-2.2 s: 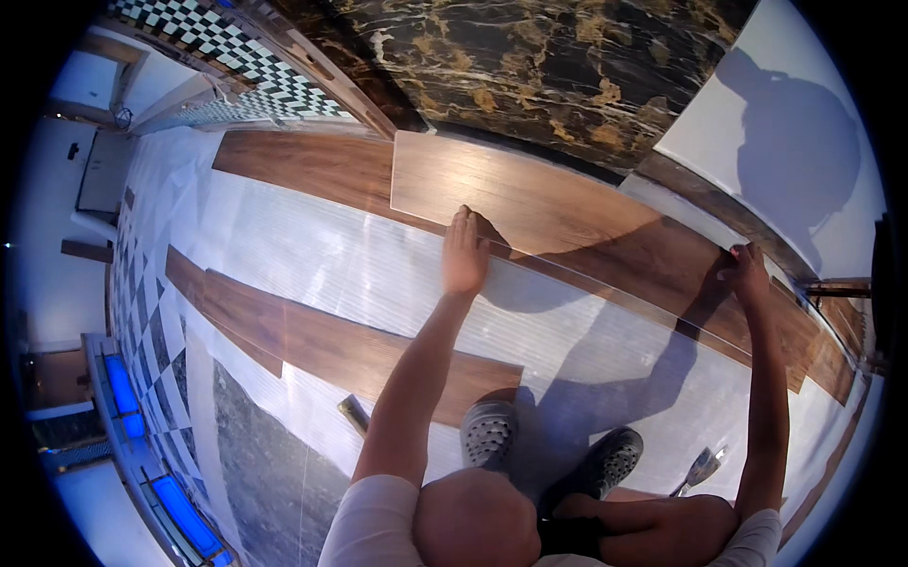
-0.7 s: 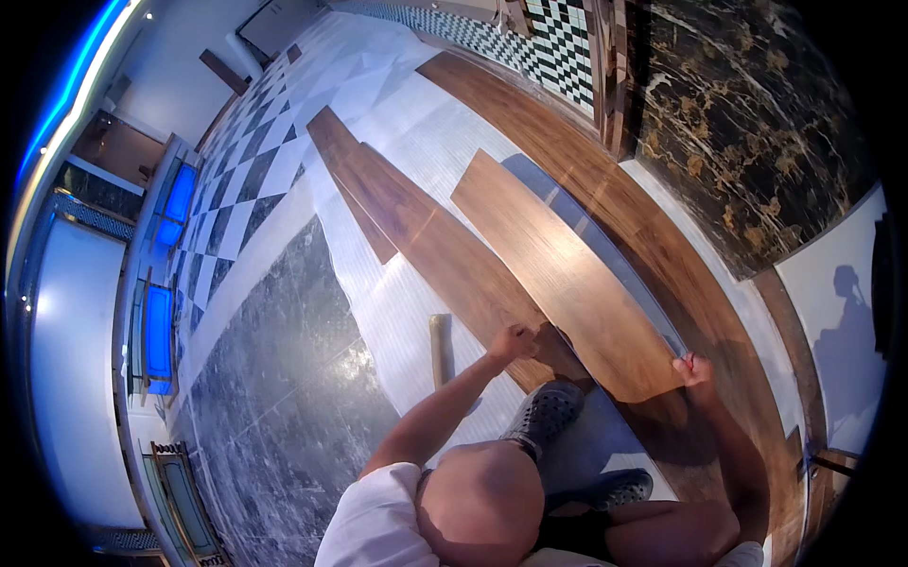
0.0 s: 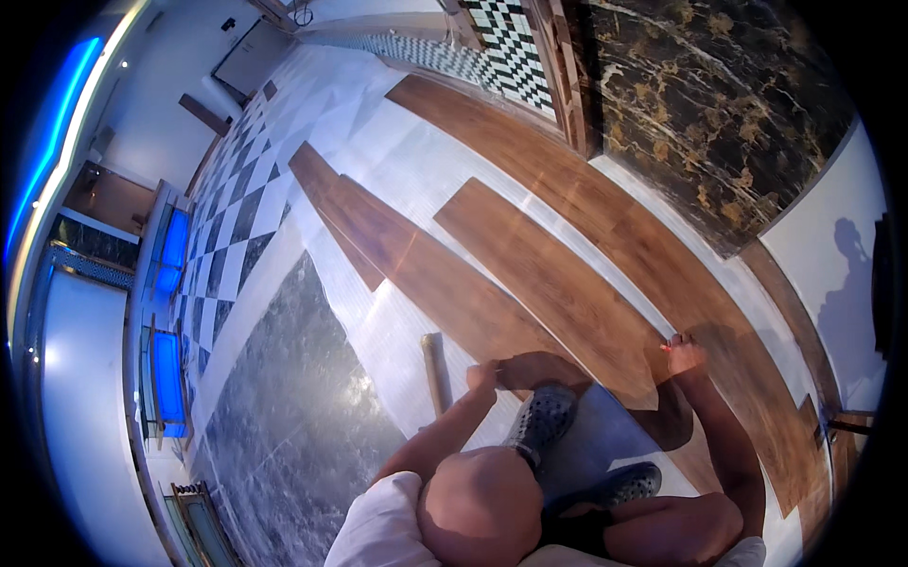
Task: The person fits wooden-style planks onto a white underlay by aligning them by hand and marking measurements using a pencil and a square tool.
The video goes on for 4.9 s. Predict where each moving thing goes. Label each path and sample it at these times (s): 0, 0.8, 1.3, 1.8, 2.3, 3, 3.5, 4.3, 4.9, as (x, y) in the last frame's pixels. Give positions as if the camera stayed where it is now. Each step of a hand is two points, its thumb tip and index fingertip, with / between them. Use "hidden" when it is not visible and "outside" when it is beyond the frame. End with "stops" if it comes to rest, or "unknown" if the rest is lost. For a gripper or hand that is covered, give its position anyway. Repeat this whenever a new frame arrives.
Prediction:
wood-look floor plank: (556, 288) (604, 325) (604, 325) (604, 325) (604, 325) (604, 325) (604, 325) (604, 325) (611, 381)
wood-look floor plank: (437, 275) (429, 289) (467, 304) (504, 307) (626, 360) (639, 370) (606, 353) (483, 353) (498, 360)
red pencil: (672, 344) (584, 393) (596, 417) (641, 414) (711, 471) hidden hidden hidden (735, 496)
left hand: (496, 360)/(495, 366) (465, 357)/(467, 351) (468, 356)/(477, 356) (413, 281)/(426, 281) (509, 314)/(511, 311) (539, 344)/(546, 350) (546, 337)/(553, 331) (388, 312)/(396, 309) (429, 280)/(424, 269)
right hand: (671, 348)/(676, 346) (581, 397)/(585, 384) (580, 414)/(570, 424) (622, 418)/(619, 411) (695, 475)/(695, 480) (710, 491)/(712, 497) (713, 498)/(700, 517) (607, 457)/(612, 467) (736, 491)/(727, 501)

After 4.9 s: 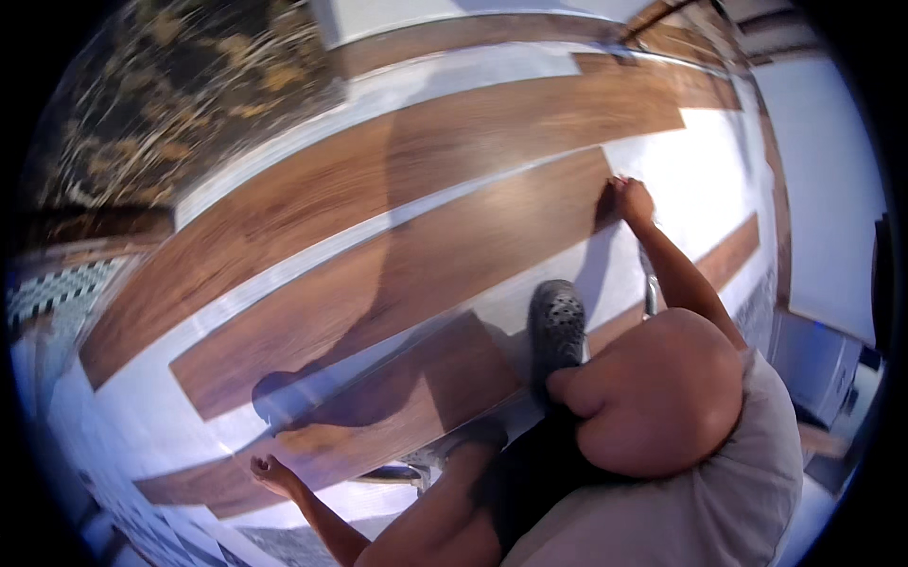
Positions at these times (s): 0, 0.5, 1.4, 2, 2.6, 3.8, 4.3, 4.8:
wood-look floor plank: (423, 269) (433, 269) (427, 275) (391, 274) (380, 283) (386, 281) (403, 276) (362, 292)
red pencil: (620, 179) (623, 179) (620, 180) (630, 172) (626, 173) (613, 176) (566, 150) (320, 160)
left hand: (265, 458)/(254, 458) (270, 390)/(276, 387) (295, 390)/(287, 380) (270, 376)/(272, 368) (263, 371)/(268, 365) (248, 376)/(255, 372) (282, 362)/(291, 353) (320, 347)/(329, 344)
right hand: (616, 178)/(621, 188) (610, 176)/(620, 194) (606, 175)/(618, 197) (613, 170)/(621, 185) (612, 170)/(621, 189) (598, 185)/(603, 196) (560, 156)/(566, 153) (319, 172)/(311, 144)

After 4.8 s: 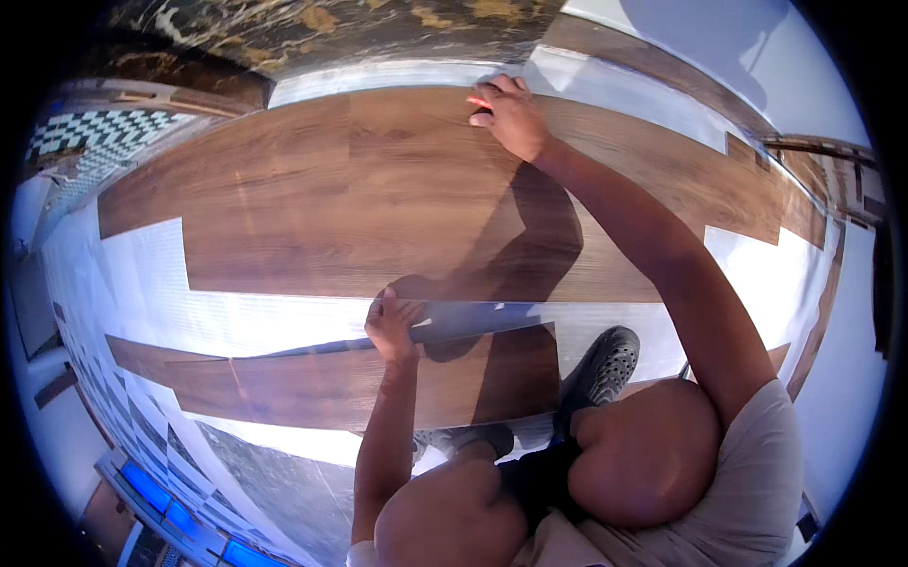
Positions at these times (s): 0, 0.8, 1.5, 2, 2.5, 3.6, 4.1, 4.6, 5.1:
wood-look floor plank: (440, 248) (407, 239) (376, 248) (370, 241) (350, 254) (377, 245) stops
red pencil: (481, 109) (496, 114) (416, 97) (412, 116) (413, 119) (566, 127) (576, 141) (551, 151) (602, 327)
left hand: (388, 290)/(395, 290) (407, 291)/(413, 305) (401, 294)/(414, 301) (411, 289)/(407, 302) (397, 227)/(367, 201) (394, 229)/(372, 198) (403, 229)/(392, 200) (385, 223)/(373, 192) (405, 244)/(395, 211)
right hand: (475, 120)/(478, 88) (494, 122)/(493, 88) (416, 107)/(421, 89) (414, 111)/(411, 86) (415, 110)/(411, 85) (562, 125)/(563, 98) (571, 130)/(582, 106) (548, 152)/(570, 122) (596, 328)/(596, 320)

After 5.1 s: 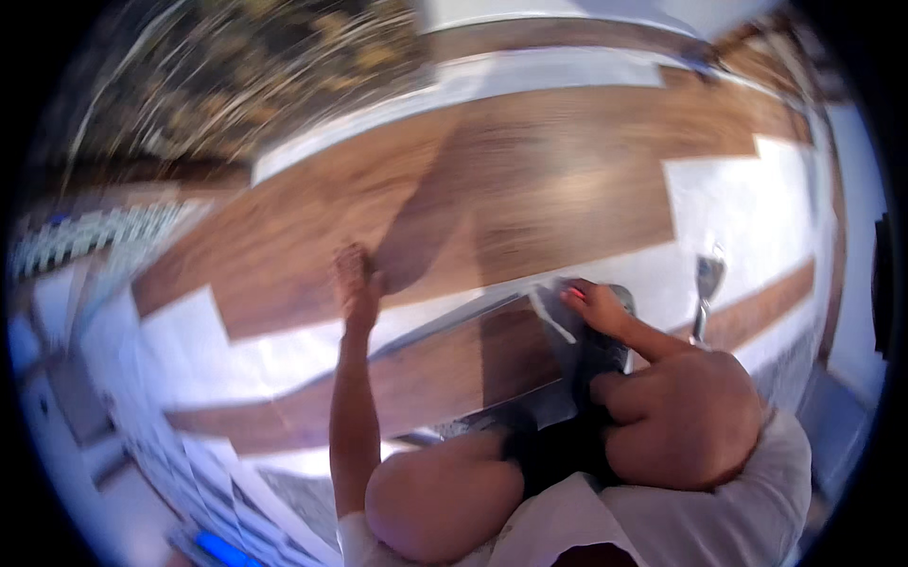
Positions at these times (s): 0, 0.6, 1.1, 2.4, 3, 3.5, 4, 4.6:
wood-look floor plank: (397, 386) (360, 403) (341, 382) (328, 347) (321, 331) stops
red pencil: (575, 293) hidden hidden hidden (609, 193) hidden hidden hidden
left hand: (379, 275)/(361, 251) (356, 445)/(361, 439) (329, 430)/(333, 426) (303, 388)/(314, 394) (330, 406)/(335, 410) outside outside outside
right hand: (567, 296)/(568, 289) (543, 361)/(534, 340) (540, 322)/(526, 306) (526, 323)/(547, 313) (605, 197)/(619, 202) (797, 450)/(772, 447) unknown

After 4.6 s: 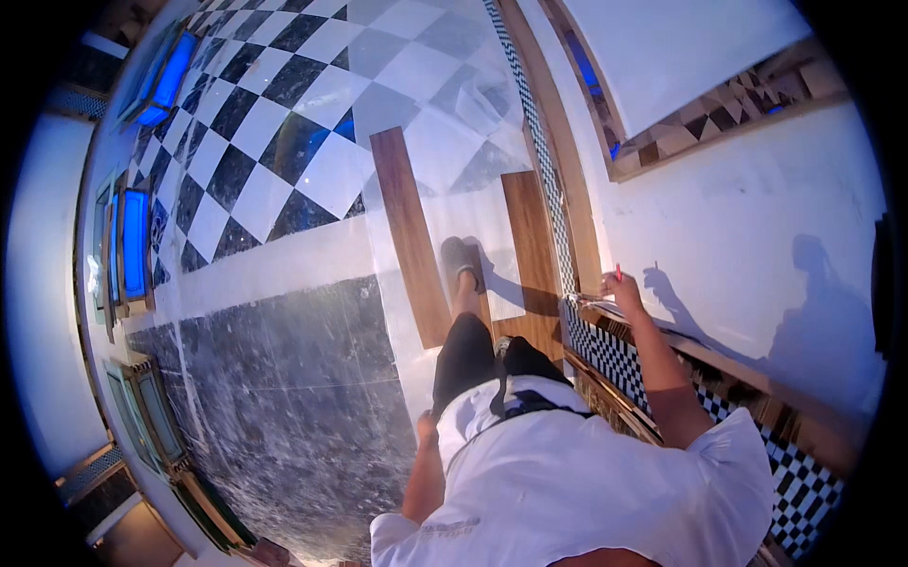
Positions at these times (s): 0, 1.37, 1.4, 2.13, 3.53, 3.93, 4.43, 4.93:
red pencil: (619, 272) (492, 4) (478, 9) outside outside outside outside outside
left hand: (435, 408)/(433, 409) (361, 123)/(365, 131) (356, 117)/(361, 125) (303, 21)/(308, 24) outside outside outside outside
right hand: (606, 275)/(602, 281) (478, 10)/(479, 15) (471, 14)/(473, 18) outside outside outside outside outside

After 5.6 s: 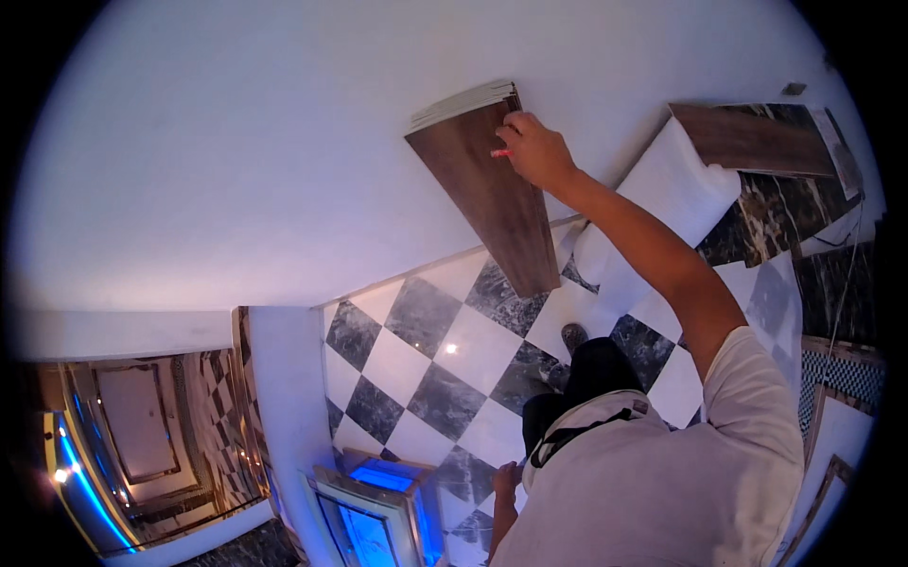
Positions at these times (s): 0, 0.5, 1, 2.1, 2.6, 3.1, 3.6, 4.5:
red pencil: (499, 152) (495, 132) (536, 160) (568, 150) (561, 140) (556, 167) (701, 274) (636, 560)
wood-look floor plank: (494, 198) (506, 203) (493, 193) (501, 220) (487, 231) (483, 239) (479, 223) (524, 413)
wood-look floor plank: hidden hidden hidden (465, 161) (509, 159) (517, 185) (604, 241) (612, 526)
left hand: (513, 463)/(516, 462) (439, 324)/(442, 323) (424, 151)/(417, 154) (446, 210)/(435, 201) (439, 224)/(431, 207) (430, 241)/(430, 228) (426, 214)/(429, 202) (631, 493)/(636, 480)
right hand: (515, 144)/(499, 117) (500, 124)/(487, 106) (535, 165)/(535, 144) (551, 141)/(546, 130) (536, 146)/(545, 141) (531, 172)/(543, 172) (672, 245)/(677, 237) (640, 545)/(654, 536)

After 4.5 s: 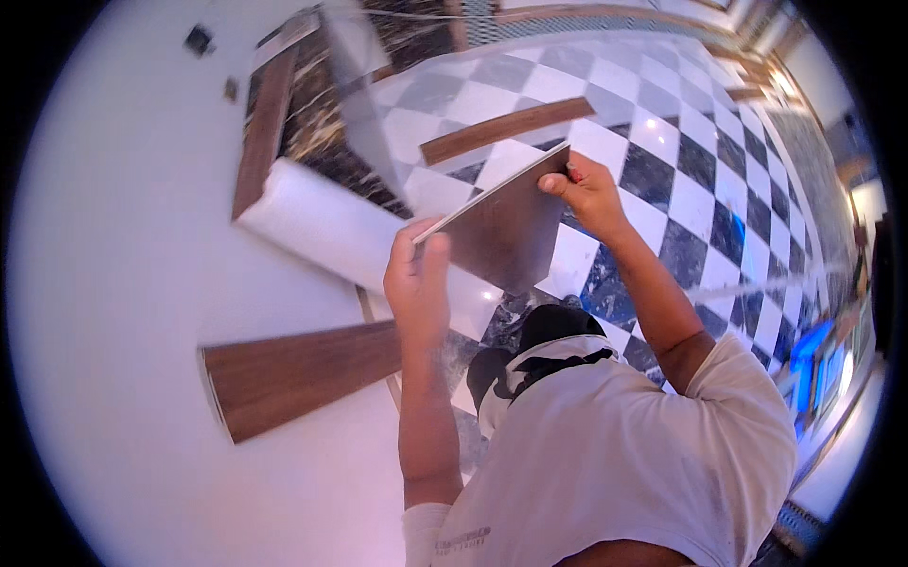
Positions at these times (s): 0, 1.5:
red pencil: (575, 174) (844, 239)
wood-look floor plank: (508, 234) (825, 212)
left hand: (422, 239)/(426, 233) (772, 201)/(770, 206)
right hand: (542, 181)/(538, 168) (839, 226)/(838, 232)

